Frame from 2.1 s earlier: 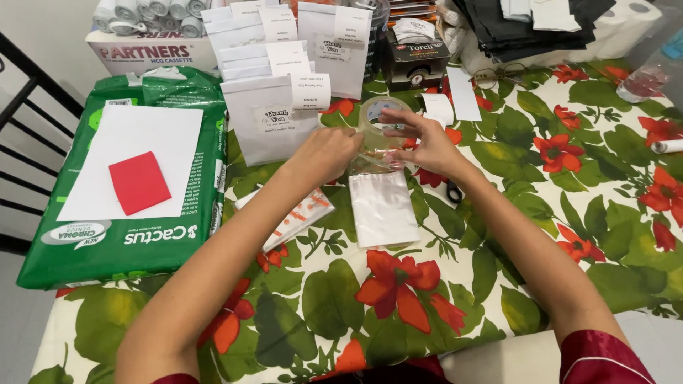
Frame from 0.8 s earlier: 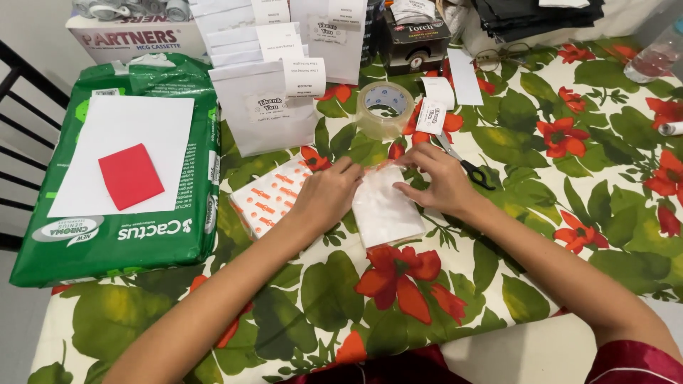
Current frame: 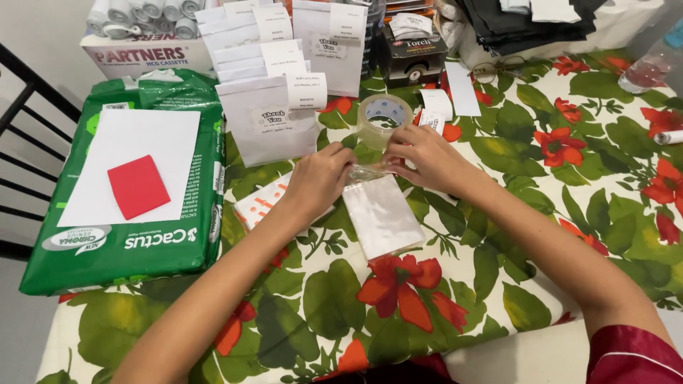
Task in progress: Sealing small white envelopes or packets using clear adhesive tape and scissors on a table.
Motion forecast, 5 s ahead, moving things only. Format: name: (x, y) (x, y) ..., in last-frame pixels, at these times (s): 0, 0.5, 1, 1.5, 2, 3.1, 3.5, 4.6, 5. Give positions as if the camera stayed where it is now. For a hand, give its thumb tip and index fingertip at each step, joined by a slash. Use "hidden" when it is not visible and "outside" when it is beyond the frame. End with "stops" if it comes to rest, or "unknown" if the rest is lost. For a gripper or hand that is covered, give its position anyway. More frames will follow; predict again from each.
white packet in clear sleeve with orange-printed flap: (382, 213) (392, 217) (394, 186) (411, 223) (388, 192) (389, 201) (389, 206) stops
left hand: (347, 168)/(349, 166) (376, 154)/(378, 147) (396, 146)/(401, 146) (393, 147)/(401, 145) (357, 138)/(361, 138) (357, 194)/(357, 196) (379, 252)/(363, 209) (378, 254)/(381, 213) (377, 253)/(380, 213)
right hand: (389, 168)/(392, 162) (411, 188)/(417, 189) (479, 172)/(479, 157) (477, 164)/(466, 103) (414, 140)/(411, 133) (416, 192)/(411, 190) (415, 240)/(412, 202) (387, 135)/(389, 134) (389, 129)/(389, 129)

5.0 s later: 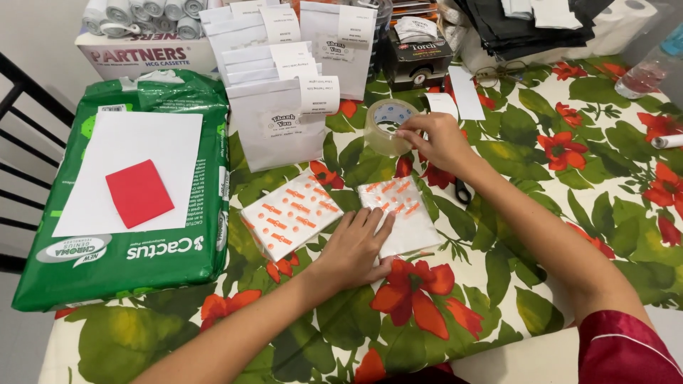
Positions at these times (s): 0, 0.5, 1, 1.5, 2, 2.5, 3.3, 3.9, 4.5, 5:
white packet in clear sleeve with orange-printed flap: (399, 215) (399, 216) (398, 215) (397, 213) (400, 213) (404, 206) (414, 211) (417, 208) stops
small strip of clear tape: hidden hidden hidden (403, 158) (418, 174) (414, 153) (423, 173) (423, 183) (421, 209) (416, 211)
left hand: (389, 259)/(391, 219) (389, 257)/(391, 218) (389, 258)/(391, 217) (391, 255)/(391, 214) (392, 256)/(393, 214) (410, 248)/(398, 208) (396, 227)/(401, 194) (400, 228)/(413, 193) stops
right hand: (399, 134)/(398, 133) (396, 147)/(397, 135) (403, 157)/(404, 152) (410, 162)/(408, 156) (416, 171)/(410, 167) (432, 155)/(429, 154) (440, 161)/(432, 164) (431, 176)/(423, 178) (424, 220)/(422, 206) (418, 222)/(418, 209)

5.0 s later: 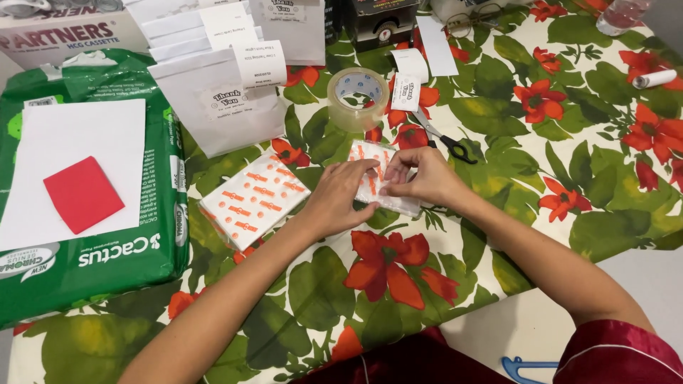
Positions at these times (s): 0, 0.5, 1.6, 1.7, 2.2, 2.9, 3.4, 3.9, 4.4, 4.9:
white packet in clear sleeve with orange-printed flap: (384, 176) (384, 176) (381, 176) (381, 176) (382, 172) (384, 173) (384, 173) (384, 174) (388, 175) (399, 180)
left hand: (372, 205)/(378, 164) (375, 205)/(379, 170) (373, 222)/(386, 209) (371, 223)/(386, 209) (369, 225)/(389, 203) (367, 226)/(390, 202) (368, 226)/(390, 203) (368, 226)/(390, 201) (372, 228)/(390, 205) (377, 230)/(395, 213)
right hand: (387, 192)/(387, 179) (388, 195)/(390, 177) (389, 194)/(393, 166) (389, 194)/(394, 168) (391, 180)/(395, 163) (391, 170)/(390, 151) (392, 158)/(390, 150) (385, 171)/(388, 138) (398, 135)/(394, 134) (408, 164)/(413, 161)

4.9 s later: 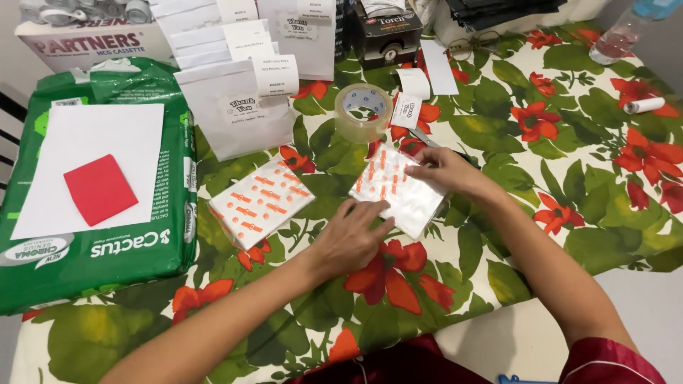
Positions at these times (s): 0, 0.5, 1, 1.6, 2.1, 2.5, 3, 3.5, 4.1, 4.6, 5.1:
white packet in clear sleeve with orange-printed flap: (398, 189) (389, 164) (392, 162) (330, 192) (345, 215) (337, 207) (342, 215) (342, 221) (324, 207) (345, 183) (478, 141)
white packet with orange-printed wrapper: (260, 202) (260, 202) (263, 202) (354, 237) (347, 226) (341, 216) (341, 208) (335, 214) (313, 200) (337, 176) (465, 142)
left hand: (376, 236)/(394, 219) (369, 184)/(370, 173) (308, 169)/(302, 162) (300, 220)/(291, 201) (299, 231)/(286, 207) (290, 218)/(278, 190) (331, 245)/(325, 214) (322, 243)/(320, 217) (301, 225)/(290, 193) (299, 223)/(290, 189) (306, 238)/(309, 222)
right hand: (408, 174)/(412, 173) (414, 149)/(401, 148) (414, 155)/(401, 145) (324, 225)/(336, 183) (365, 216)/(367, 193) (364, 214)/(353, 185) (374, 229)/(378, 184) (363, 227)/(351, 218) (347, 201)/(336, 198) (363, 175)/(364, 171) (501, 134)/(495, 125)

